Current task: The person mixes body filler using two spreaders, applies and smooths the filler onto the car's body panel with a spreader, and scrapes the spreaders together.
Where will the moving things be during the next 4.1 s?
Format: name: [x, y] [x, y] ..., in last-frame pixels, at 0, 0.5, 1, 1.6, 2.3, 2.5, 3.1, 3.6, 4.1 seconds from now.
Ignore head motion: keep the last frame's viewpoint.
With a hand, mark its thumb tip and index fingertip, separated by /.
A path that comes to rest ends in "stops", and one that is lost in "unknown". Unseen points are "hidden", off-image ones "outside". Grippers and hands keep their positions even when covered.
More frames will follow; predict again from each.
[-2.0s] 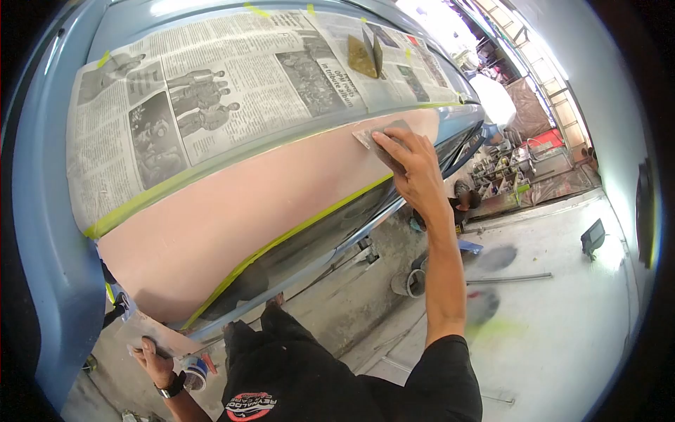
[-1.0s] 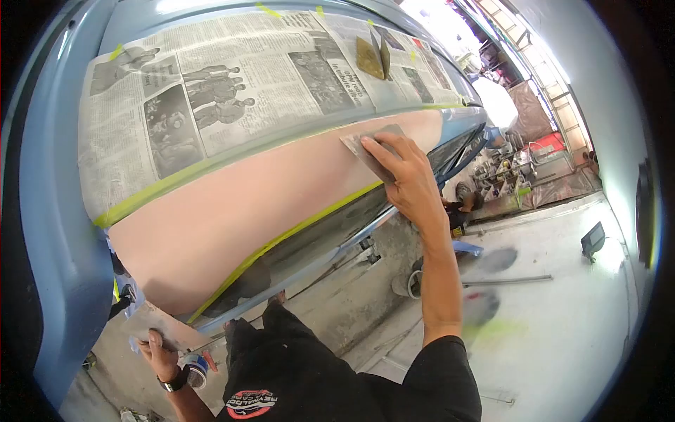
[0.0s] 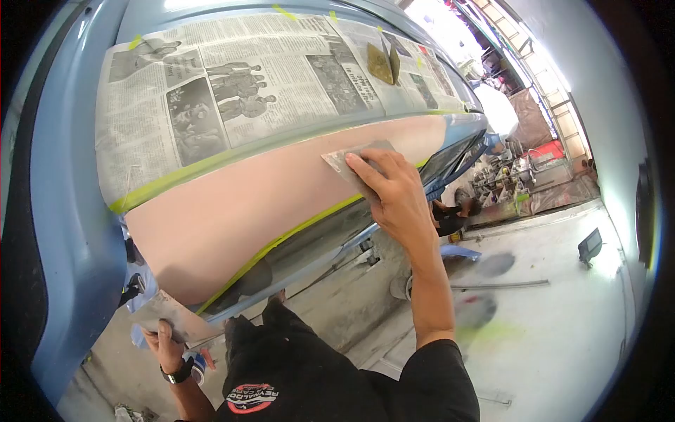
left hand: [158, 323]/[153, 311] [159, 323]/[154, 311] [162, 322]/[156, 308] [166, 322]/[160, 305] [170, 320]/[169, 307] [201, 342]/[196, 320] [358, 333]/[366, 330] [339, 291]/[342, 257] [282, 310]/[292, 291]
right hand: [374, 188]/[354, 158] [351, 196]/[329, 164] [335, 201]/[306, 168] [298, 209]/[262, 172] [310, 258]/[288, 228] [328, 330]/[324, 299] [393, 343]/[391, 332] [399, 347]/[417, 341] [349, 339]/[326, 330]

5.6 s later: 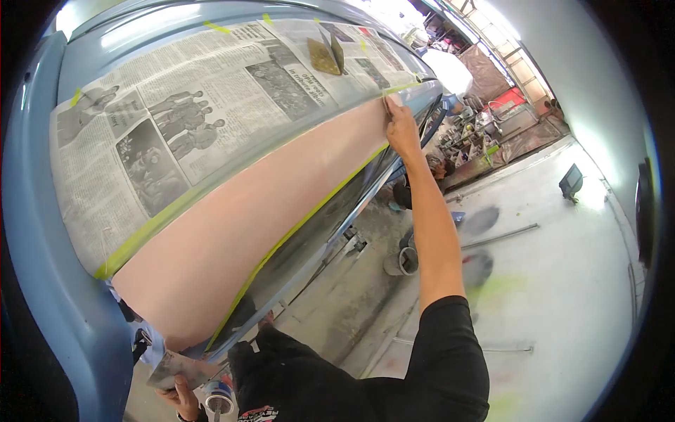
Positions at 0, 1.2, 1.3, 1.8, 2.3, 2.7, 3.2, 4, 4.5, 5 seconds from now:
left hand: [169, 375]/[161, 372] [169, 377]/[164, 375] [169, 377]/[163, 375] [179, 377]/[169, 372] [181, 375]/[178, 371] [186, 375]/[183, 368] [187, 373]/[186, 369] [175, 379]/[167, 376] unknown
right hand: [397, 122]/[390, 98] [387, 126]/[377, 99] [384, 130]/[374, 102] [365, 148]/[352, 114] [331, 180]/[315, 136] [286, 222]/[264, 167] [221, 270]/[198, 214] [405, 143]/[403, 114] [401, 117]/[391, 94] [384, 134]/[374, 105]

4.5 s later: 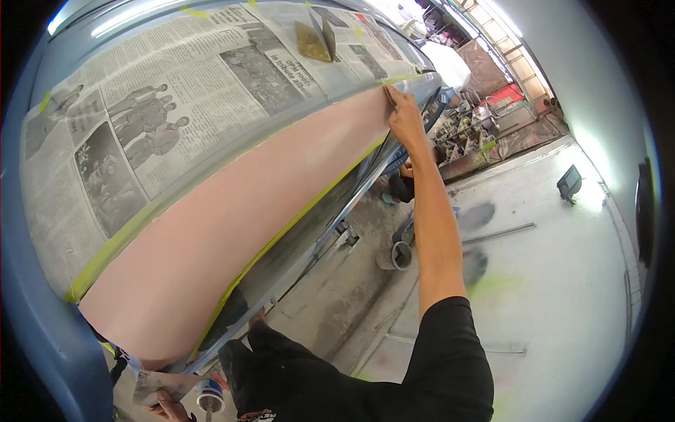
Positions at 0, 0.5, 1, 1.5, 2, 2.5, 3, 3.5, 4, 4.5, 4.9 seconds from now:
right hand: [399, 111]/[389, 85] [380, 130]/[369, 97] [342, 163]/[329, 116] [281, 215]/[260, 157] [203, 285]/[169, 224] [186, 340]/[139, 306] [306, 378]/[265, 381] [411, 134]/[412, 106] [353, 153]/[355, 120] [196, 312]/[174, 277] [305, 409]/outside

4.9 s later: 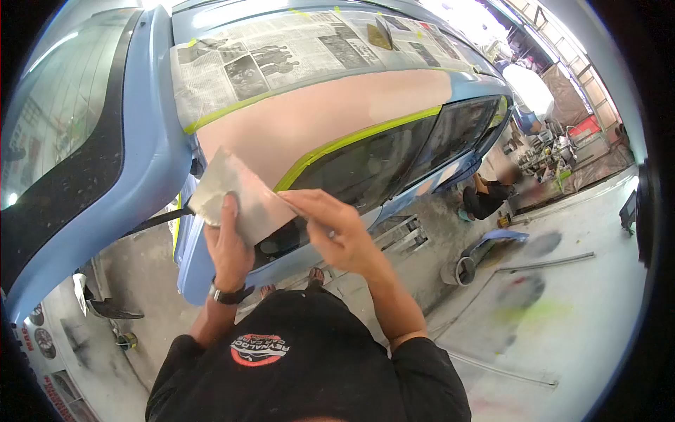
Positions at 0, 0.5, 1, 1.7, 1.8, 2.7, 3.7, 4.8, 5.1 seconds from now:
left hand: [229, 202]/[228, 187] [325, 175]/[331, 171] [228, 209]/[232, 204] [222, 236]/[226, 235] [223, 235]/[229, 237] [230, 222]/[239, 227] [218, 236]/[227, 239] [225, 228]/[233, 231] [229, 234]/[232, 226]
right hand: [319, 221]/[293, 189] [380, 206]/[369, 182] [394, 124]/[381, 101] [383, 122]/[375, 104] [381, 136]/[373, 116] [383, 125]/[374, 106] [370, 146]/[360, 130] [368, 155]/[358, 134] [338, 129]/[327, 114]

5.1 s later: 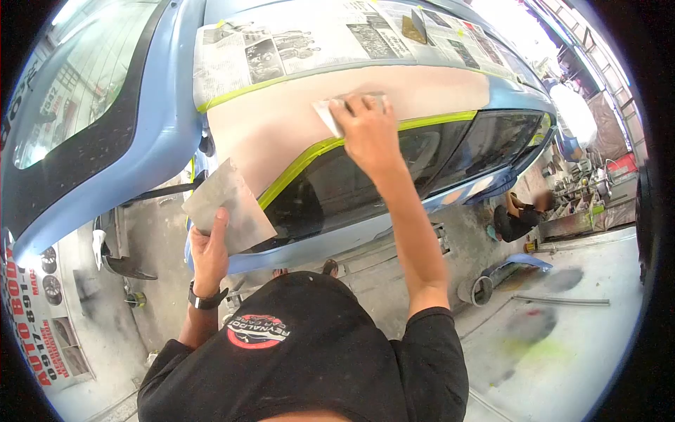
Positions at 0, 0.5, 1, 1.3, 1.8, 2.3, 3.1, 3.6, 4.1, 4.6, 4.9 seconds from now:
left hand: [221, 213]/[227, 207] [220, 212]/[228, 207] [219, 213]/[228, 213] [210, 219]/[219, 218] [191, 223]/[199, 219] [206, 220]/[214, 219] [208, 206]/[222, 205] [255, 182]/[263, 167] [243, 208]/[249, 195] [280, 216]/[277, 204] [296, 218]/[300, 209]
right hand: [348, 120]/[338, 103] [365, 113]/[354, 95] [351, 133]/[344, 117] [315, 101]/[310, 86] [409, 120]/[401, 97] [324, 91]/[312, 79] [406, 152]/[404, 121] [383, 237]/[377, 207] [390, 229]/[390, 206] [399, 215]/[395, 191] [405, 214]/[405, 192]

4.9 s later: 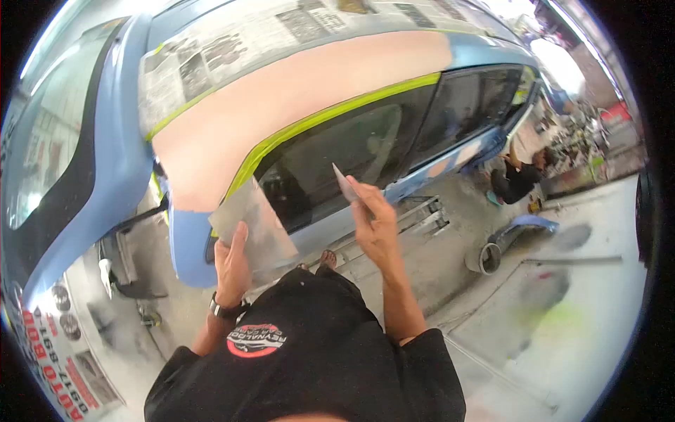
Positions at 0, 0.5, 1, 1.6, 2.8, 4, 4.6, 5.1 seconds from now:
left hand: [242, 226]/[248, 215] [250, 254]/[258, 241] [244, 327]/[239, 331] [260, 339]/[254, 337] [220, 270]/[226, 260] [230, 259]/[237, 252] [232, 254]/[238, 245] [236, 253]/[243, 244]
right hand: [357, 202]/[352, 179] [296, 226]/[302, 193] [546, 366]/outside [567, 322]/[530, 375] [142, 107]/[138, 100] [202, 76]/[196, 74] [209, 76]/[198, 75] [212, 68]/[206, 70]

